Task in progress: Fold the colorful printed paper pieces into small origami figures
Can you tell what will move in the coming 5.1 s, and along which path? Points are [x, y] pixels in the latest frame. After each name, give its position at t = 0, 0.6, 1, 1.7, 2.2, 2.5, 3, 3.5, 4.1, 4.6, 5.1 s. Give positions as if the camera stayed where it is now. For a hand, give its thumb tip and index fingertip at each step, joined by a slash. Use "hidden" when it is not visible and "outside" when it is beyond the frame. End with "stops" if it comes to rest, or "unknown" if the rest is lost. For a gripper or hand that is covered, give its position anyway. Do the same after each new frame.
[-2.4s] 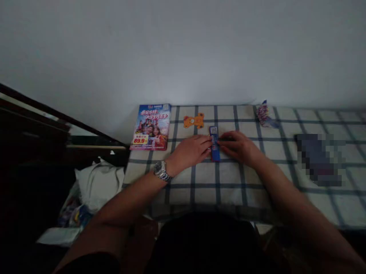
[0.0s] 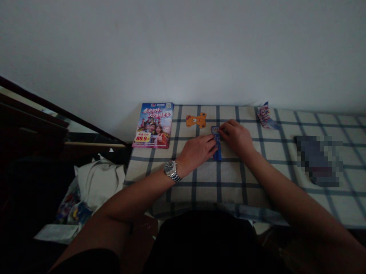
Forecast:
right hand: [220, 131]/[220, 132] [221, 127]/[220, 127] [221, 153]/[217, 148] [220, 163]/[214, 155] [225, 145]/[221, 143] [222, 139]/[221, 138] [221, 141]/[219, 138] [222, 154]/[218, 143] [224, 151]/[219, 143] [221, 139]/[220, 140] [220, 126]/[220, 127]

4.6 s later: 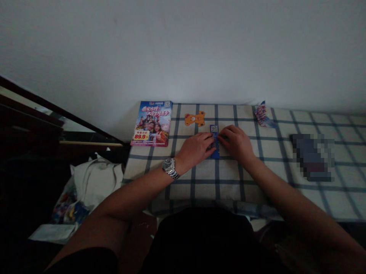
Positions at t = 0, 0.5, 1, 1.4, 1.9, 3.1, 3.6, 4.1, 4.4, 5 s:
folded blue and multicolored printed paper: [215, 142] [215, 141] [215, 142] [215, 142] [215, 142] [215, 142] [214, 142] [213, 140] [211, 134] [210, 136]
right hand: [219, 137]/[219, 138] [218, 124]/[219, 125] [219, 131]/[220, 132] [220, 141]/[220, 141] [220, 141]/[221, 140] [221, 153]/[217, 141] [220, 141]/[214, 135] [220, 142]/[214, 135] [221, 143]/[216, 136] [220, 144]/[214, 139]

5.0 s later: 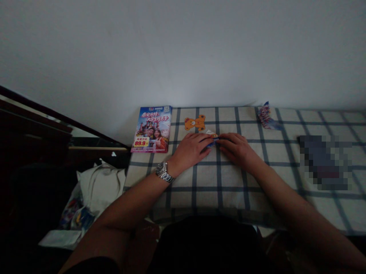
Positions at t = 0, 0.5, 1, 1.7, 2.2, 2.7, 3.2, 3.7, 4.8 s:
folded blue and multicolored printed paper: [212, 140] [212, 141] [212, 141] [213, 141] [213, 140] [214, 140] [214, 141] [211, 141] [210, 148]
left hand: [210, 149]/[214, 140] [210, 148]/[213, 142] [209, 148]/[213, 143] [211, 147]/[213, 143] [210, 143]/[211, 141] [211, 143]/[211, 142] [210, 145]/[212, 143] [206, 141]/[207, 141] [206, 144]/[207, 145]

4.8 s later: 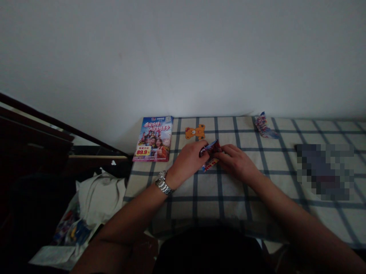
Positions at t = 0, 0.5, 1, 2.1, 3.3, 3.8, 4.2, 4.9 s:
left hand: [207, 153]/[207, 153] [207, 156]/[207, 157] [205, 156]/[209, 154] [207, 153]/[212, 149] [206, 151]/[211, 145] [210, 156]/[218, 147] [212, 151]/[215, 146] [210, 147]/[207, 153]
right hand: [218, 160]/[212, 157] [217, 162]/[211, 159] [217, 162]/[212, 159] [221, 162]/[212, 156] [222, 159]/[219, 158] [224, 152]/[221, 147] [222, 156]/[219, 151] [225, 153]/[218, 152]

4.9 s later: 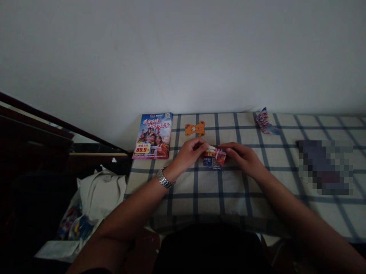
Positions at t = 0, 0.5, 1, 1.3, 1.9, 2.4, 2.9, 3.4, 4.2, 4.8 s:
folded blue and multicolored printed paper: [214, 157] [216, 157] [218, 158] [218, 158] [214, 146] [216, 147] [213, 149] stops
left hand: [210, 144]/[207, 150] [210, 144]/[207, 150] [212, 148]/[209, 152] [215, 151]/[211, 153] [210, 146]/[202, 143] [211, 151]/[203, 146] [213, 154]/[210, 147] [212, 150]/[211, 147] stops
right hand: [226, 150]/[218, 148] [223, 151]/[220, 150] [224, 151]/[220, 150] [225, 148]/[220, 148] [231, 147]/[228, 145] [225, 149]/[224, 146] [223, 151]/[221, 149] [223, 150]/[222, 144] [220, 153]/[214, 144] [221, 153]/[214, 146]

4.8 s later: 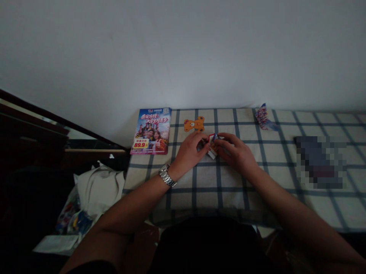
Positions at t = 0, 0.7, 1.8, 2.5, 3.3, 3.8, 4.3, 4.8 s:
folded blue and multicolored printed paper: [212, 146] [210, 145] [212, 143] [210, 138] [213, 139] [213, 145] [212, 142] [213, 147]
left hand: [209, 144]/[209, 142] [210, 144]/[210, 143] [215, 150]/[213, 141] [211, 146]/[207, 134] [209, 141]/[208, 133] [212, 147]/[212, 136] [205, 144]/[208, 135] [207, 146]/[211, 142]
right hand: [219, 149]/[213, 142] [217, 150]/[213, 144] [223, 145]/[223, 140] [228, 142]/[226, 134] [225, 144]/[225, 144] [223, 147]/[223, 146] [226, 146]/[221, 139] [224, 145]/[222, 143]

